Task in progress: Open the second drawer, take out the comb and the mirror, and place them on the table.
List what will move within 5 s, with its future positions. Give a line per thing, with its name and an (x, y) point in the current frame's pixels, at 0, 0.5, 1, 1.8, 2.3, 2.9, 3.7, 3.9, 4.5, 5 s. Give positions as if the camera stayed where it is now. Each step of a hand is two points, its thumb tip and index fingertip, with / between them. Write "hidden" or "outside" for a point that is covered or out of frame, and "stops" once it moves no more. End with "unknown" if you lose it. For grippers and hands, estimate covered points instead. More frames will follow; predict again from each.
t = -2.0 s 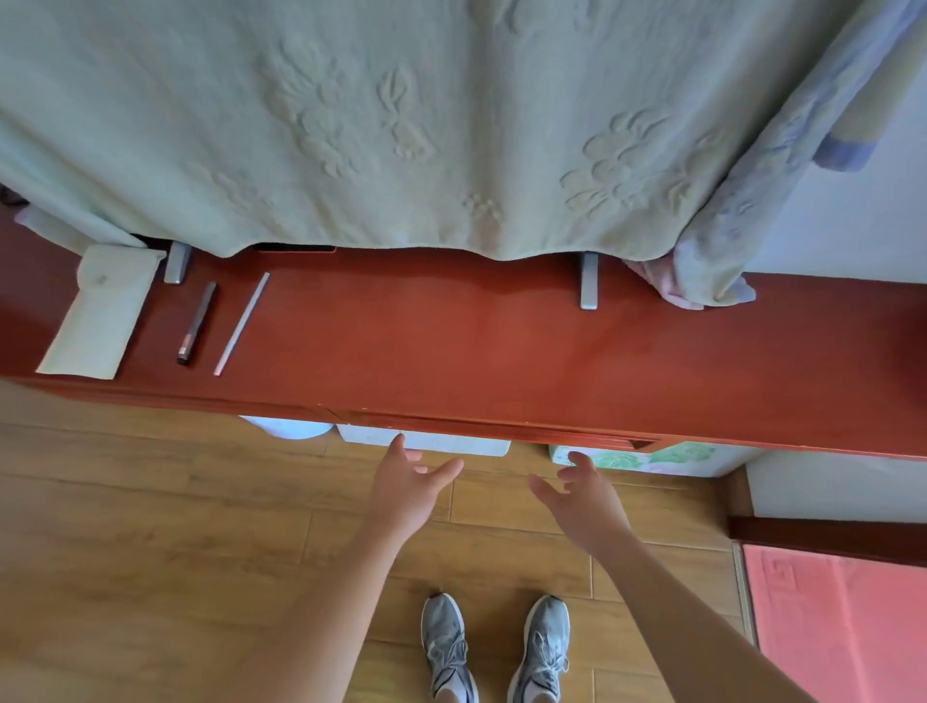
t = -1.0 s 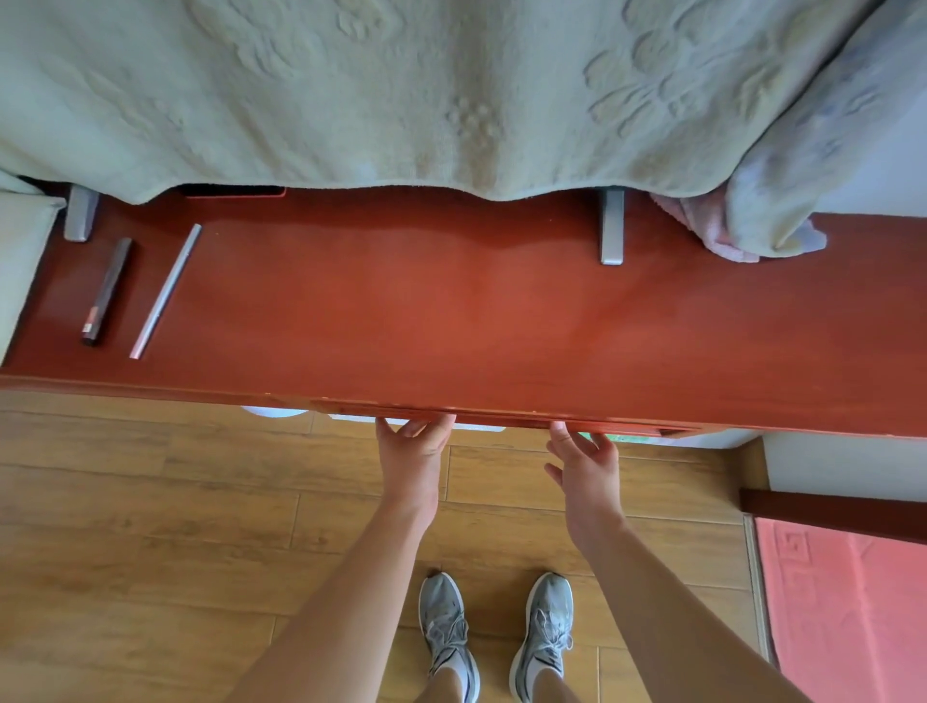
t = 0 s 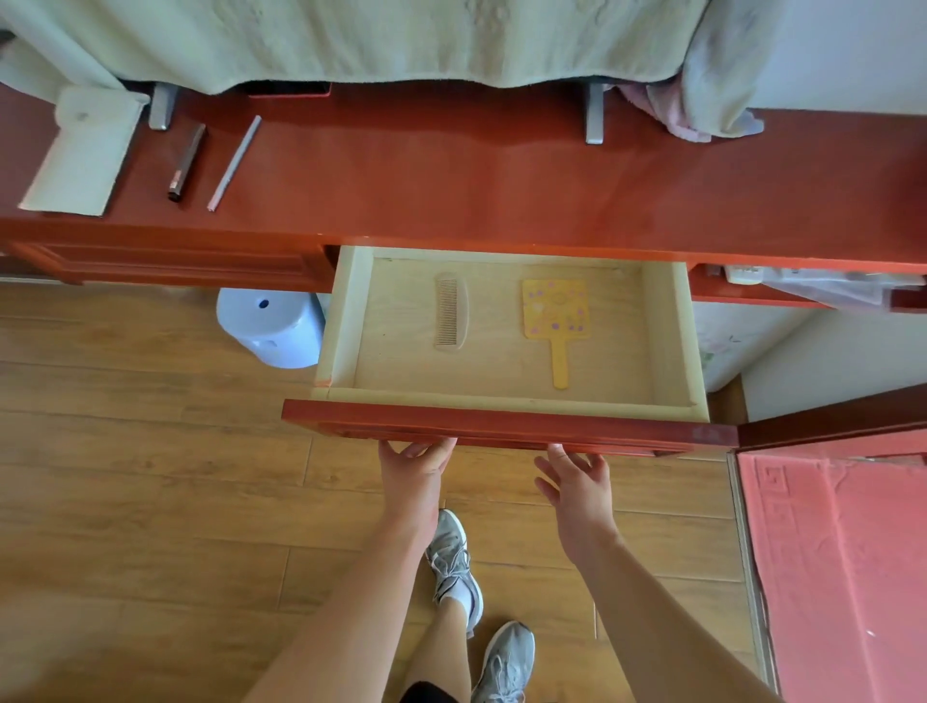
cream comb: (452, 312) (452, 312) (452, 312) (452, 312) (452, 312) (451, 328) (452, 325) (451, 325) (452, 333) (454, 323)
yellow hand mirror: (556, 319) (556, 319) (556, 319) (556, 319) (556, 319) (556, 351) (552, 347) (553, 345) (561, 338) (584, 324)
left hand: (454, 436)/(391, 428) (455, 460)/(390, 454) (444, 474)/(376, 455) (469, 399)/(444, 347) (464, 329)/(445, 333) (465, 339)/(443, 309) (443, 338)/(446, 296) (444, 335)/(445, 293) (441, 341)/(438, 288) (437, 342)/(432, 265)
right hand: (548, 445)/(560, 447) (550, 466)/(580, 466) (565, 490)/(605, 477) (609, 406)/(624, 383) (559, 349)/(580, 339) (547, 369)/(565, 358) (554, 368)/(561, 338) (556, 369)/(561, 339) (583, 375)/(572, 335) (617, 375)/(604, 321)

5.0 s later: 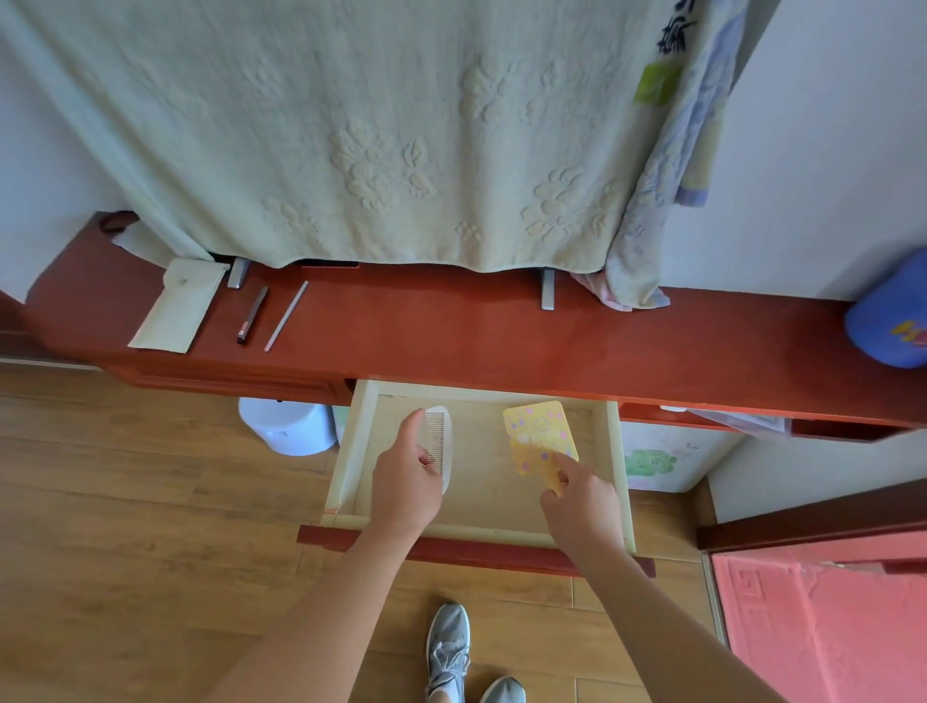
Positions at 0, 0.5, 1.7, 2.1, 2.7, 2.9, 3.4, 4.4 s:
cream comb: (437, 446) (430, 429) (442, 323) (446, 326) stops
yellow hand mirror: (542, 442) (548, 417) (512, 318) stops
left hand: (424, 463)/(423, 407) (419, 448)/(411, 387) (433, 329)/(433, 289) (436, 329)/(441, 299) (438, 333)/(448, 299) (439, 333)/(449, 299) (438, 333)/(450, 300) (442, 343)/(425, 298)
right hand: (554, 493)/(548, 449) (560, 475)/(554, 427) (516, 344)/(516, 319) (512, 345)/(511, 331) (505, 348)/(508, 339) (501, 347)/(508, 337) (501, 349)/(506, 342) (491, 350)/(527, 320)

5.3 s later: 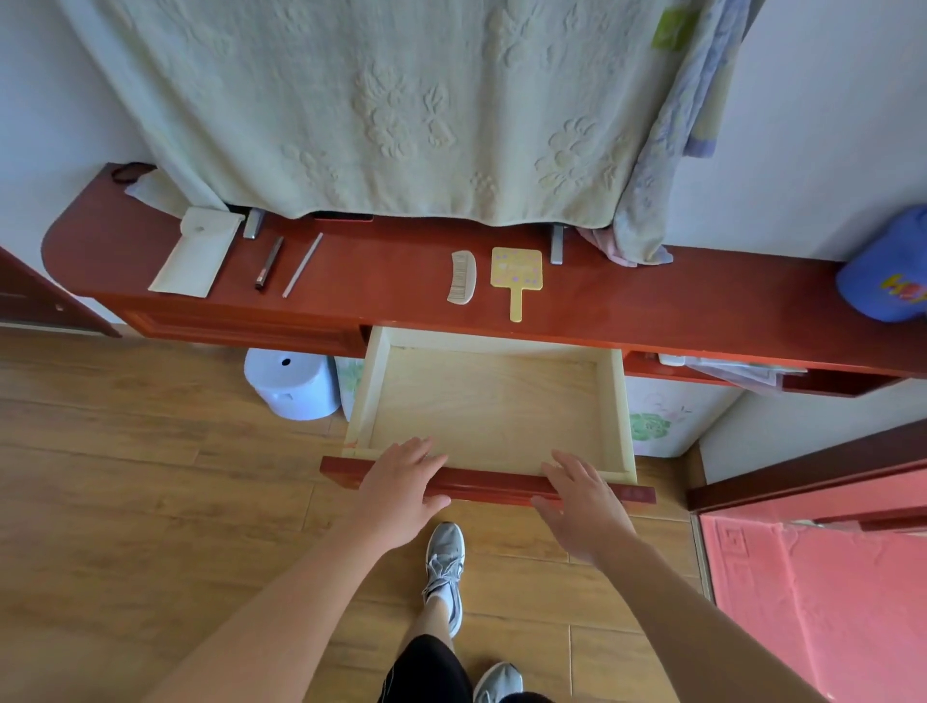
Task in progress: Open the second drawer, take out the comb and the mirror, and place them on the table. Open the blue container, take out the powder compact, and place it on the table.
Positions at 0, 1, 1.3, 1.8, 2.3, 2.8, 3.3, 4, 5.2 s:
red-fronted wooden drawer: (491, 417) (492, 396) (493, 384) (493, 379) (493, 367) (490, 363) (500, 359) stops
left hand: (452, 489)/(447, 443) (439, 426)/(443, 408) (443, 401)/(448, 383) (453, 377)/(431, 305) (448, 356)/(429, 320) (449, 342)/(429, 321) (455, 346)/(434, 314) (486, 313)/(460, 270) (624, 230)/(588, 219)
right hand: (535, 490)/(542, 456) (545, 421)/(543, 410) (545, 392)/(543, 380) (537, 381)/(571, 312) (544, 355)/(570, 326) (546, 349)/(569, 331) (546, 351)/(566, 329) (549, 322)/(577, 284) (896, 273)/(873, 266)

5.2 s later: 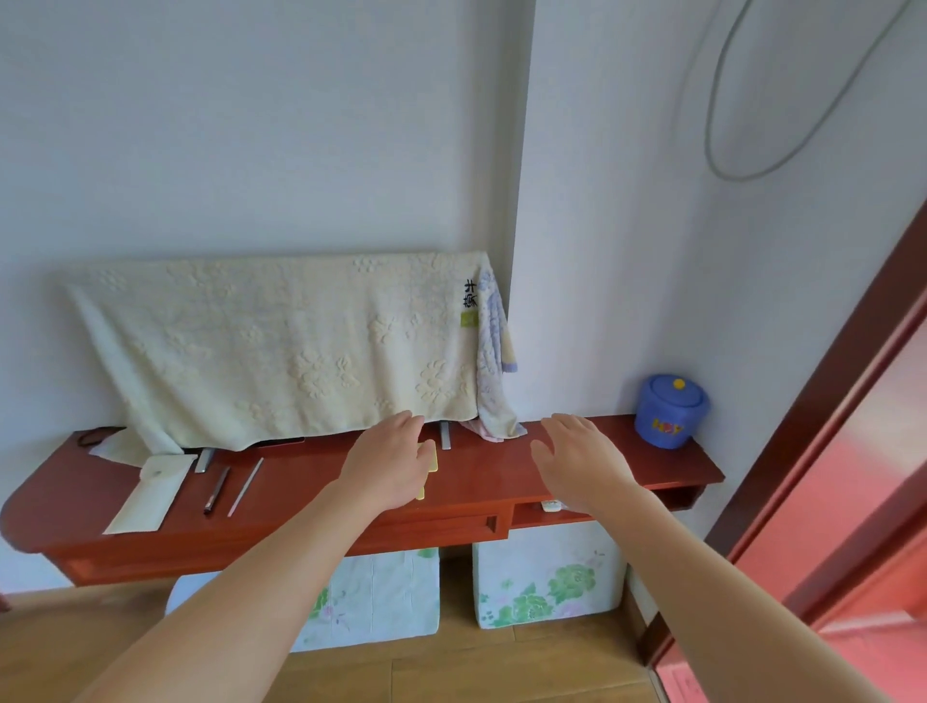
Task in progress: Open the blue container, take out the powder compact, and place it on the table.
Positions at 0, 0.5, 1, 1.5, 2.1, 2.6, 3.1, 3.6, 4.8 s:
blue lid with yellow knob: (676, 390) (676, 390) (676, 390) (676, 390) (676, 390) (676, 390) (680, 392) (679, 391) (622, 412)
left hand: (428, 437)/(418, 432) (446, 411)/(442, 403) (562, 388)/(552, 380) (608, 364)/(600, 357) (668, 358)/(661, 351) (680, 373)/(679, 362) (680, 386)/(678, 386) (680, 380)/(683, 383) (616, 400)/(622, 403)
right hand: (540, 438)/(546, 433) (541, 420)/(552, 414) (652, 395)/(659, 392) (692, 377)/(696, 373) (711, 376)/(719, 365) (694, 398)/(708, 388) (680, 408)/(702, 403) stops

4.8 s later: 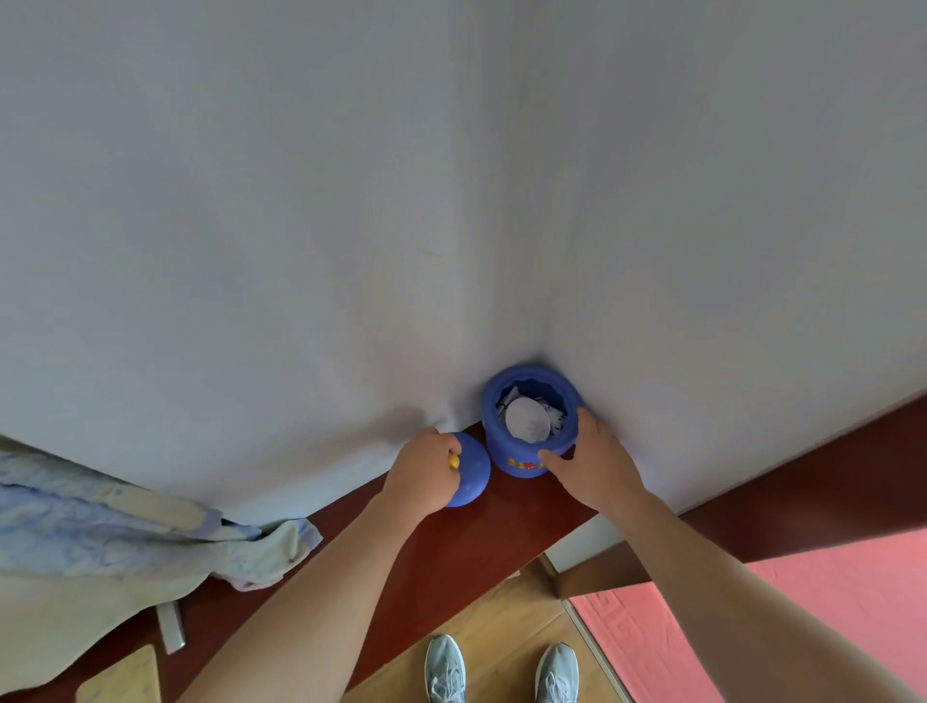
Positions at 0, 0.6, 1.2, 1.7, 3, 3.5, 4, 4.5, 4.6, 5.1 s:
round white powder compact: (527, 419) (527, 419) (527, 419) (527, 419) (527, 419) (540, 426) (539, 428) (539, 420) (535, 415) (511, 400)
left hand: (442, 453)/(454, 445) (454, 467)/(465, 462) (457, 468)/(465, 457) (487, 437)/(477, 414) (551, 409)/(540, 412) (545, 413)/(539, 424) (533, 415)/(538, 410) (530, 405)/(524, 412) (528, 401)/(529, 406) (498, 395)/(500, 397)

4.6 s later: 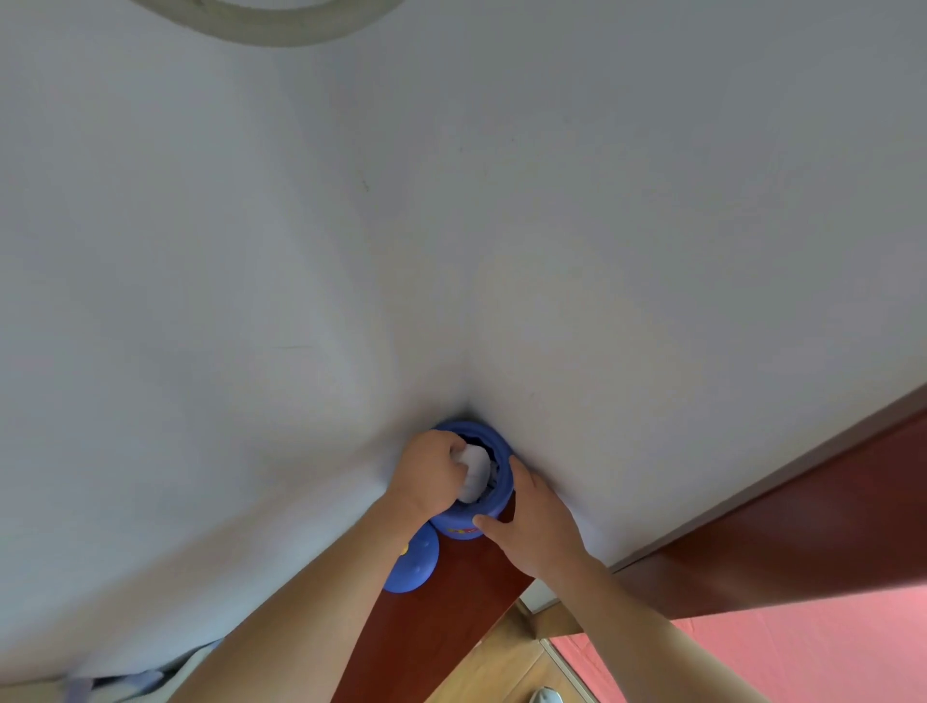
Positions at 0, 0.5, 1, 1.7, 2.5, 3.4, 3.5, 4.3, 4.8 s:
round white powder compact: (468, 473) (437, 466) (393, 514) (341, 589) (333, 608) stops
left hand: (456, 463)/(456, 470) (418, 467)/(421, 469) (366, 521)/(370, 503) (318, 601)/(326, 584) (311, 614)/(312, 599) (317, 605)/(306, 583) (324, 592)/(313, 568) (404, 551)/(399, 540) (391, 545)/(393, 554)

